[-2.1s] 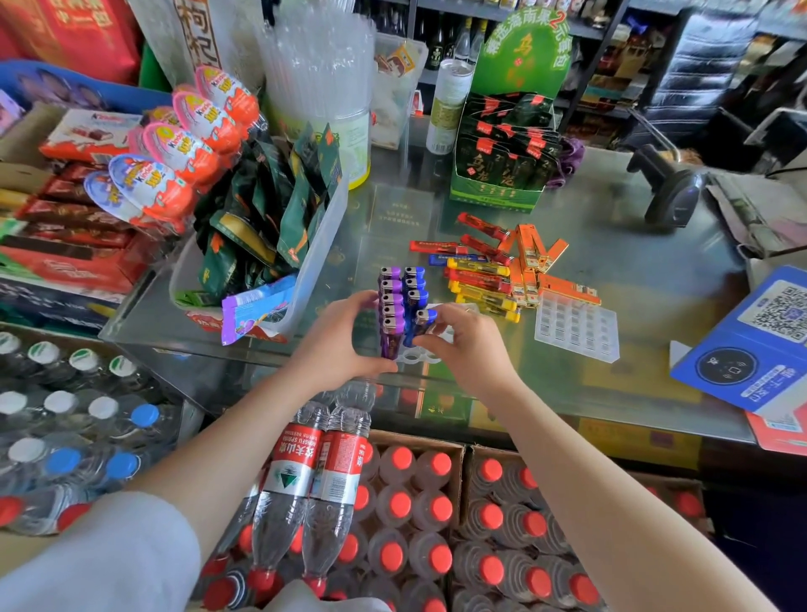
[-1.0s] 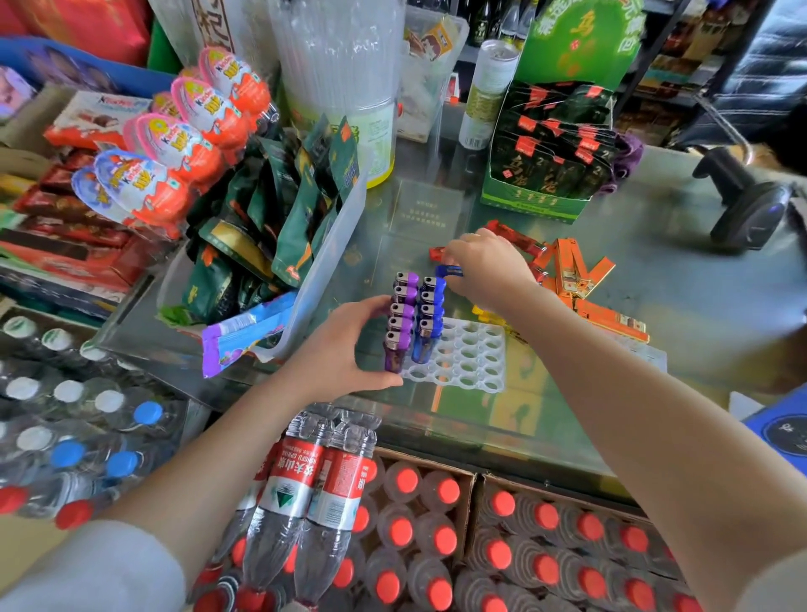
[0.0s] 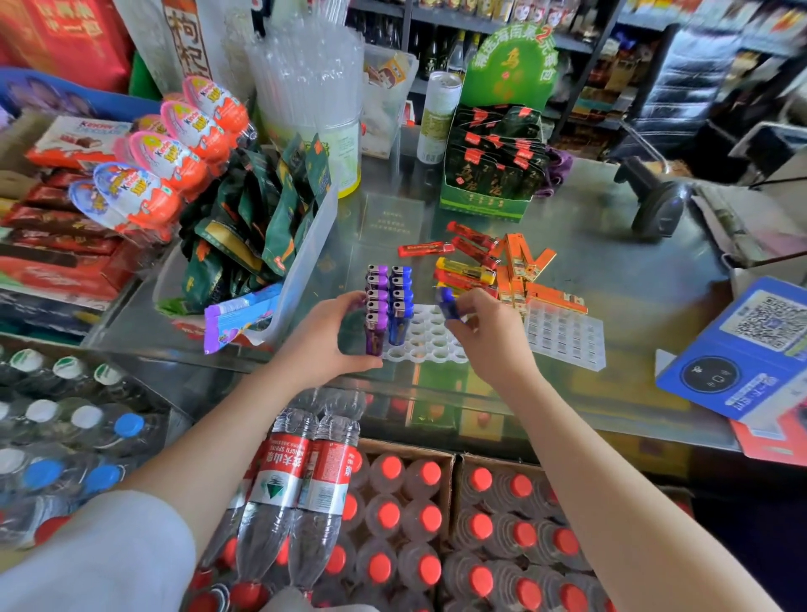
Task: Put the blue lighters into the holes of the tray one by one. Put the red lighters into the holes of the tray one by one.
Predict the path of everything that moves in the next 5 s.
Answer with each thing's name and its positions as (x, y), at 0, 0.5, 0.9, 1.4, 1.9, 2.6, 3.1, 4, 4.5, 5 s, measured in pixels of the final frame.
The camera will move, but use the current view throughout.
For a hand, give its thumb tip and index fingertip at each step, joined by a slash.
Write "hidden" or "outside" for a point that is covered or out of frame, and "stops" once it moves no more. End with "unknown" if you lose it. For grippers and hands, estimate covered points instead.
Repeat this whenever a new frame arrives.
blue lighter: (448, 304) (409, 331) (400, 336) (410, 337) stops
red lighter: (459, 281) (459, 281) (459, 281) (459, 281) (454, 271) (435, 279) (453, 282) (433, 290) (429, 282) (438, 267)
right hand: (450, 317)/(449, 307) (405, 344)/(406, 340) (404, 342)/(412, 338) (475, 300)/(470, 288) (462, 277)/(467, 267) (443, 284)/(439, 274) (455, 291)/(454, 281) (429, 295)/(423, 284) (425, 304)/(423, 296) (453, 277)/(428, 255)

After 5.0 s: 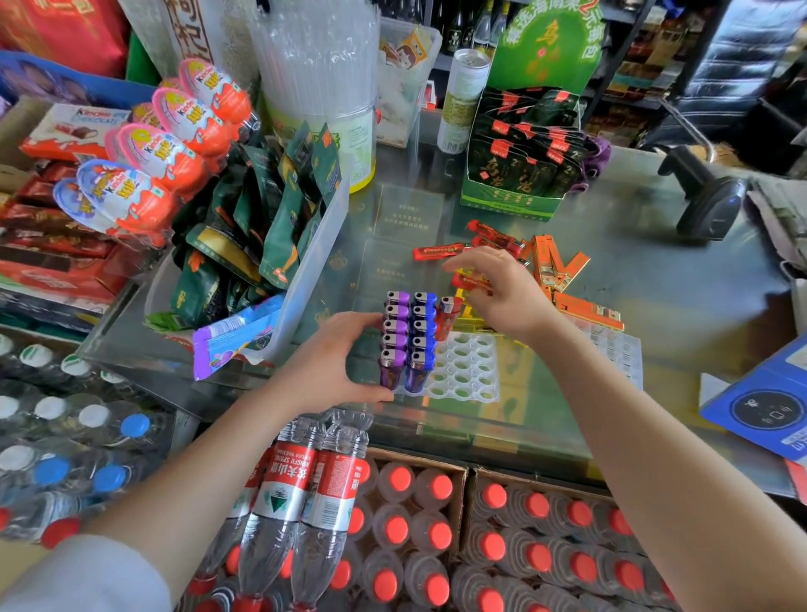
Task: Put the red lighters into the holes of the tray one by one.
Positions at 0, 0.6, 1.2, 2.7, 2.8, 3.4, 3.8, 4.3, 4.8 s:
red lighter: (438, 252) (441, 229) (488, 341) (455, 313) (457, 305) stops
red lighter: (485, 244) (485, 244) (485, 244) (485, 244) (485, 244) (492, 248) (518, 279) (465, 339) (454, 329)
white tray with round holes: (448, 368) (450, 367) (451, 367) (452, 357) (454, 353) (455, 351) (455, 353) stops
left hand: (398, 396)/(395, 317) (397, 394)/(394, 315) (400, 391)/(398, 321) (410, 375)/(408, 340) (409, 374)/(407, 333) (407, 375)/(403, 307) (407, 378)/(404, 310) (407, 376)/(407, 319) (407, 374)/(407, 320)
right hand: (473, 289)/(445, 263) (453, 233)/(451, 228) (497, 325)/(512, 306) (441, 316)/(459, 301) (460, 314)/(464, 299) (503, 259)/(512, 249) (529, 270)/(532, 263) (464, 333)/(460, 311) (445, 329)/(460, 316)

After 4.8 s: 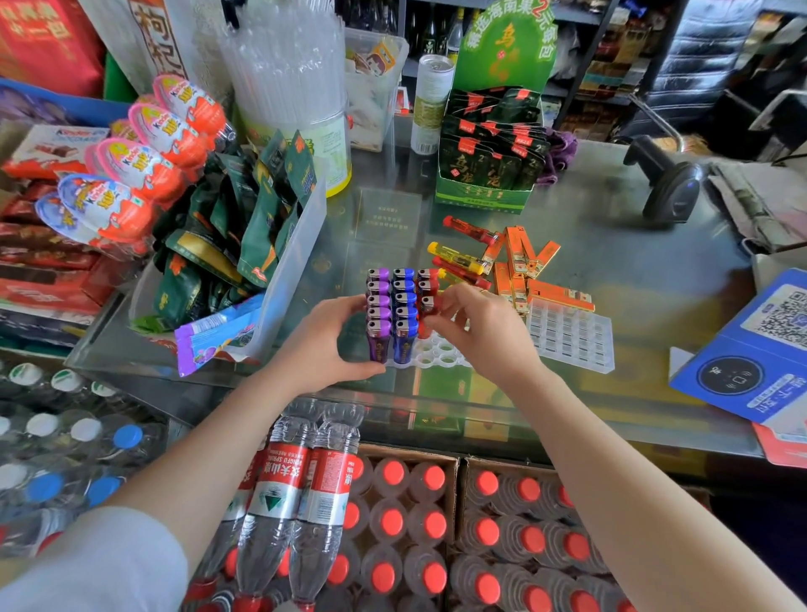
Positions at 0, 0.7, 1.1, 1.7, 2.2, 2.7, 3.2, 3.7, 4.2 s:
red lighter: (459, 271) (458, 265) (460, 267) (438, 330) (423, 329) stops
red lighter: (468, 230) (468, 230) (468, 230) (468, 230) (468, 230) (465, 226) (453, 229) (492, 292) (429, 343)
right hand: (422, 318)/(436, 306) (480, 274)/(482, 264) (488, 277)/(483, 264) (453, 324)/(445, 310) (425, 326)/(428, 314) (483, 233)/(483, 228) (464, 233)/(470, 232) (485, 291)/(492, 288) (430, 344)/(433, 328)

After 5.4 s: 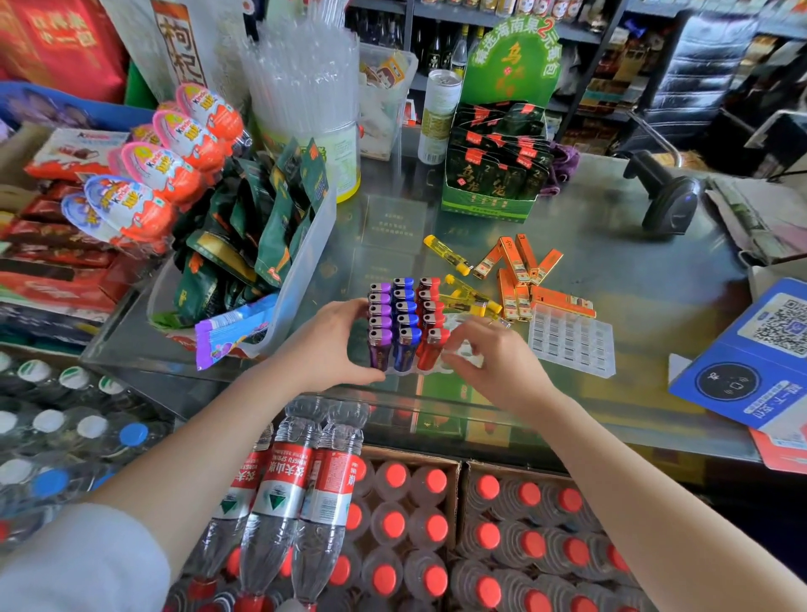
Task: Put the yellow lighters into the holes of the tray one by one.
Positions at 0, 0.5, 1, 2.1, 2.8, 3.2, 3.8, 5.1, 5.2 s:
yellow lighter: (462, 305) (449, 308) (446, 324) (455, 311) (466, 280) stops
yellow lighter: (470, 293) (470, 293) (470, 293) (470, 293) (470, 293) (475, 276) (498, 292) (458, 303) (461, 308)
white tray with round holes: (432, 350) (422, 356) (419, 366) (425, 357) (434, 341) stops
left hand: (390, 374)/(387, 324) (376, 381)/(372, 311) (375, 394)/(372, 325) (380, 383)/(382, 317) (393, 365)/(400, 307) (391, 364)/(397, 311) (391, 369)/(389, 305) (388, 372)/(386, 312) (388, 371)/(386, 313)
right hand: (445, 352)/(449, 350) (460, 308)/(463, 300) (460, 324)/(458, 314) (450, 306)/(448, 292) (501, 289)/(500, 287) (491, 295)/(486, 288) (496, 298)/(500, 289) (450, 304)/(464, 305) (456, 309)/(466, 303)

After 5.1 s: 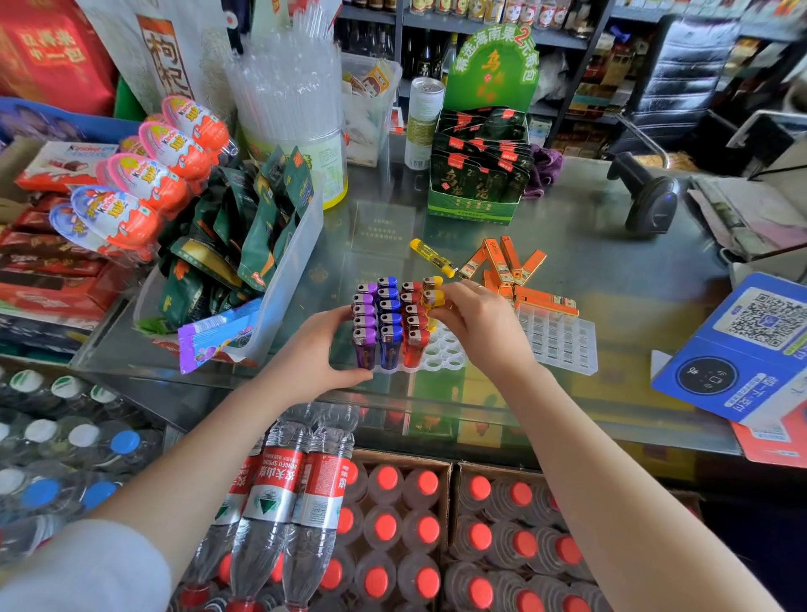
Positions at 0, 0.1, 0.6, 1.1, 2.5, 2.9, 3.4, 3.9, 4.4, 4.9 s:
yellow lighter: (432, 303) (435, 307) (433, 299) (435, 273) stops
yellow lighter: hidden hidden hidden (462, 317) (436, 319) (436, 284) stops
yellow lighter: (432, 257) (432, 257) (432, 257) (432, 257) (432, 257) (432, 257) (425, 254) (475, 287) (443, 311) (438, 318)
white tray with round holes: (416, 346) (417, 346) (417, 345) (417, 345) (416, 345) (418, 331) stops
left hand: (374, 374)/(371, 315) (374, 373)/(371, 316) (376, 372)/(376, 323) (375, 371)/(377, 320) (375, 372)/(371, 307) (382, 355)/(373, 292) (380, 356)/(379, 297) (380, 356)/(371, 291) stops
right hand: (432, 306)/(447, 307) (438, 310)/(448, 305) (433, 312)/(453, 308) (473, 313)/(478, 312) (437, 315)/(440, 300) (446, 278)/(455, 264) (452, 267)/(449, 262) (490, 275)/(490, 270) (448, 304)/(443, 289) (439, 311)/(436, 295)

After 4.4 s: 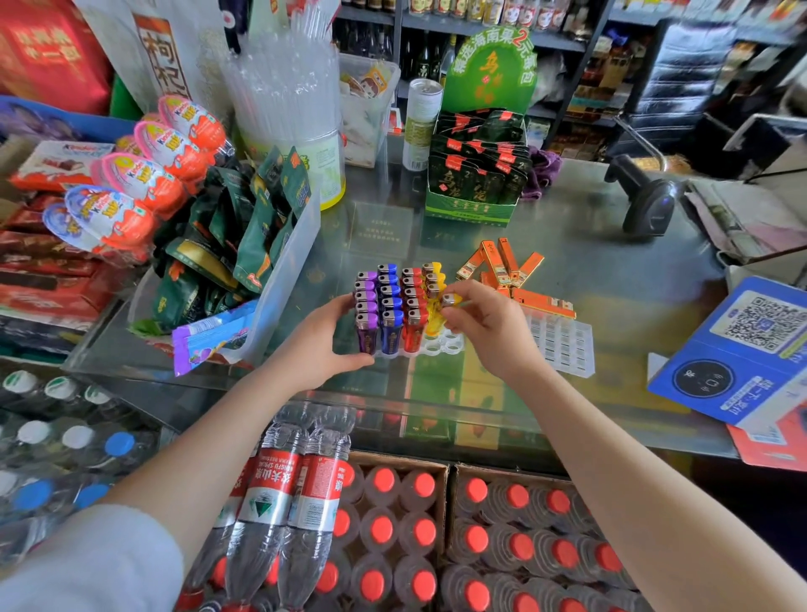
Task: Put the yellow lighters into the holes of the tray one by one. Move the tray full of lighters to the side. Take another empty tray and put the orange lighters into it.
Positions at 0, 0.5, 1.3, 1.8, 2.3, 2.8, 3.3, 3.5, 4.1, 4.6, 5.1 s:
yellow lighter: (440, 313) (435, 319) (397, 197) stops
white tray with round holes: (415, 331) (415, 332) (404, 320) (390, 265) (375, 209) (382, 209) stops
white tray with rectangular slots: (560, 342) (560, 342) (560, 342) (560, 342) (560, 342) (560, 342) (548, 339) (495, 374) (405, 362) (426, 335) (427, 336)
orange lighter: (494, 262) (494, 262) (494, 262) (494, 262) (494, 262) (494, 262) (494, 262) (494, 262) (494, 262) (491, 251) (455, 250)
left hand: (377, 356)/(366, 292) (378, 355)/(367, 292) (371, 343)/(373, 309) (354, 278)/(336, 229) (351, 214)/(349, 181) (374, 268)/(375, 239) (424, 372)/(420, 342) (416, 397)/(412, 349) (394, 393)/(371, 319) (408, 367)/(394, 294) (410, 365)/(392, 303)
right hand: (445, 306)/(440, 291) (436, 313)/(433, 297) (445, 343)/(446, 320) (412, 285)/(431, 277) (393, 231)/(410, 222) (415, 246)/(421, 242) (542, 366)/(552, 348) (503, 395)/(502, 377) (408, 362)/(425, 340) (492, 255)/(496, 250) (462, 260)/(456, 253)

